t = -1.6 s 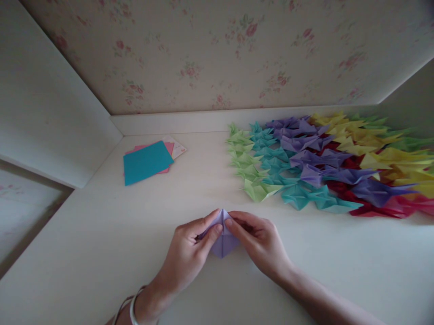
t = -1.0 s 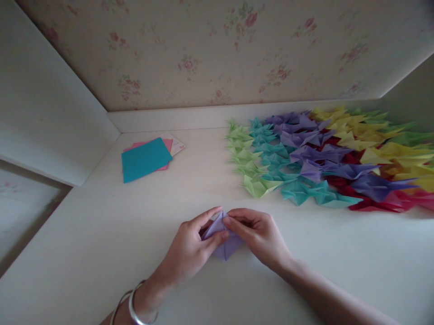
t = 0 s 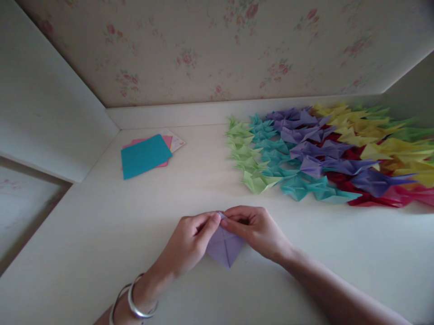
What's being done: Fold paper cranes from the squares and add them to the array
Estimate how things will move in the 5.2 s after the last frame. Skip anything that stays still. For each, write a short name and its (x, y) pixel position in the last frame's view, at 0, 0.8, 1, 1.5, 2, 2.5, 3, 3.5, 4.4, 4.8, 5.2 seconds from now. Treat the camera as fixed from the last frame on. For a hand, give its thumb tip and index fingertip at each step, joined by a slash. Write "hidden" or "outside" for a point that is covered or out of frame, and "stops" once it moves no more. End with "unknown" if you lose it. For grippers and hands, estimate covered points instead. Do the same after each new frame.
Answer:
purple origami paper crane: (225, 242) (219, 239) (219, 238) (222, 240) (224, 243) (219, 238) (215, 239) (220, 223) (226, 238) (227, 229) (224, 228)
left hand: (223, 218)/(231, 223) (214, 210)/(216, 220) (215, 210)/(218, 218) (218, 211)/(220, 221) (221, 216)/(223, 224) (217, 211)/(217, 222) (212, 209)/(215, 210) (223, 234)/(224, 234) (214, 233)/(225, 227) (220, 222)/(226, 210) (222, 223)/(228, 221)
right hand: (221, 221)/(216, 222) (220, 226)/(219, 224) (219, 230)/(216, 218) (216, 238)/(213, 215) (215, 241)/(211, 216) (222, 227)/(212, 217) (230, 234)/(214, 226) (230, 222)/(233, 238) (242, 225)/(234, 224) (232, 219)/(225, 212) (226, 223)/(223, 220)

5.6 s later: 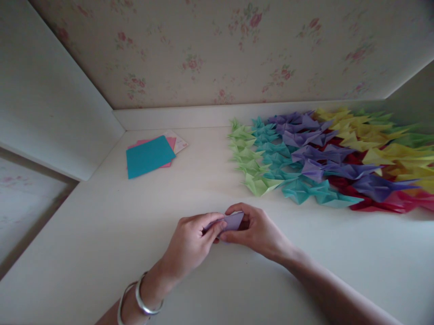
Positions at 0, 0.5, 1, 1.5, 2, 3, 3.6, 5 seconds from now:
purple origami paper crane: (228, 223) (227, 224) (229, 226) (217, 213) (221, 214) (224, 219) (223, 219) (228, 239)
left hand: (225, 223)/(228, 220) (220, 221)/(226, 220) (225, 223)/(224, 234) (214, 208)/(216, 219) (221, 213)/(229, 210) (220, 218)/(231, 206) (218, 219)/(227, 202) (226, 221)/(231, 221)
right hand: (220, 238)/(224, 220) (225, 237)/(227, 214) (222, 244)/(222, 212) (223, 222)/(227, 211) (228, 217)/(226, 218) (228, 219)/(226, 219) (231, 224)/(220, 215) (236, 229)/(220, 221)

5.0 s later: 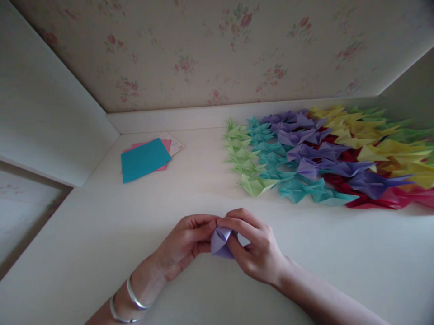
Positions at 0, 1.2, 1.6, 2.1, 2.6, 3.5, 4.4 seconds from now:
purple origami paper crane: (222, 242) (213, 227) (213, 221) (220, 214) (222, 220) (217, 224) (219, 228)
left hand: (220, 224)/(226, 224) (207, 209)/(209, 209) (205, 206)/(207, 203) (216, 223)/(218, 209) (217, 225)/(219, 215) (209, 219)/(215, 219) (218, 221)/(219, 209)
right hand: (231, 232)/(214, 224) (214, 229)/(212, 217) (216, 227)/(217, 209) (226, 216)/(226, 208) (232, 223)/(225, 217) (225, 222)/(219, 225) (225, 222)/(224, 222)

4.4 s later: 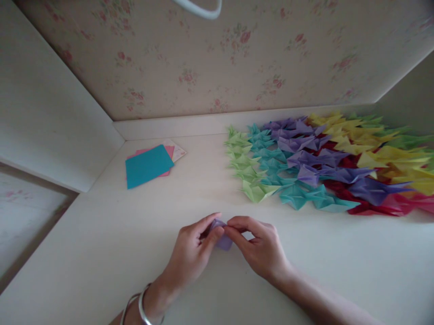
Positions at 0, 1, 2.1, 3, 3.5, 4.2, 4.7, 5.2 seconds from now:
purple origami paper crane: (222, 235) (209, 239) (225, 236) (223, 230) (227, 232) (224, 236) (224, 232) (220, 228)
left hand: (220, 227)/(221, 215) (211, 214)/(212, 216) (216, 232)/(228, 242) (213, 224)/(217, 222) (217, 232)/(222, 225) (221, 227)/(224, 246) (218, 231)/(222, 241) (221, 225)/(219, 214)
right hand: (227, 229)/(226, 229) (227, 247)/(210, 232) (232, 230)/(227, 235) (235, 227)/(231, 224) (241, 229)/(234, 235) (236, 232)/(228, 242) (225, 234)/(219, 233) (237, 235)/(220, 234)

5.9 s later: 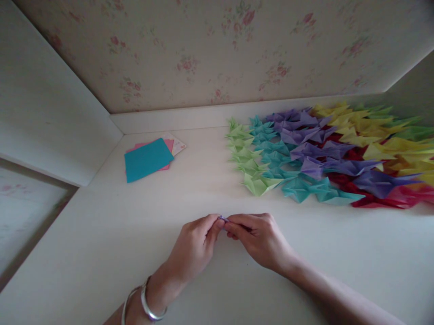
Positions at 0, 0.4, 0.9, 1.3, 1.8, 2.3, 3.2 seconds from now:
purple origami paper crane: (223, 221) (221, 225) (223, 228) (226, 232) (223, 221) stops
left hand: (221, 223)/(225, 229) (219, 219)/(221, 233) (219, 220)/(224, 225) (223, 225)/(222, 244) (222, 222)/(222, 240) (220, 222)/(222, 235) (216, 221)/(221, 214)
right hand: (226, 224)/(225, 237) (225, 226)/(222, 241) (220, 229)/(221, 246) (219, 235)/(220, 254) (226, 219)/(226, 239) (224, 225)/(224, 245) (228, 219)/(224, 217)

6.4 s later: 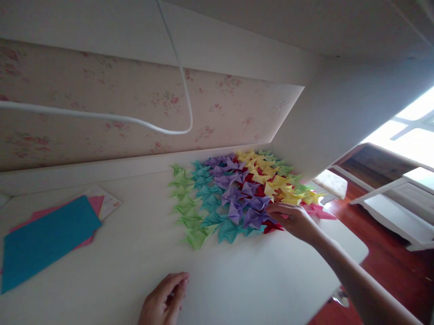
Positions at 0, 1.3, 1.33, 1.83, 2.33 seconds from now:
left hand: (187, 284)/(191, 283) (175, 288)/(179, 287) stops

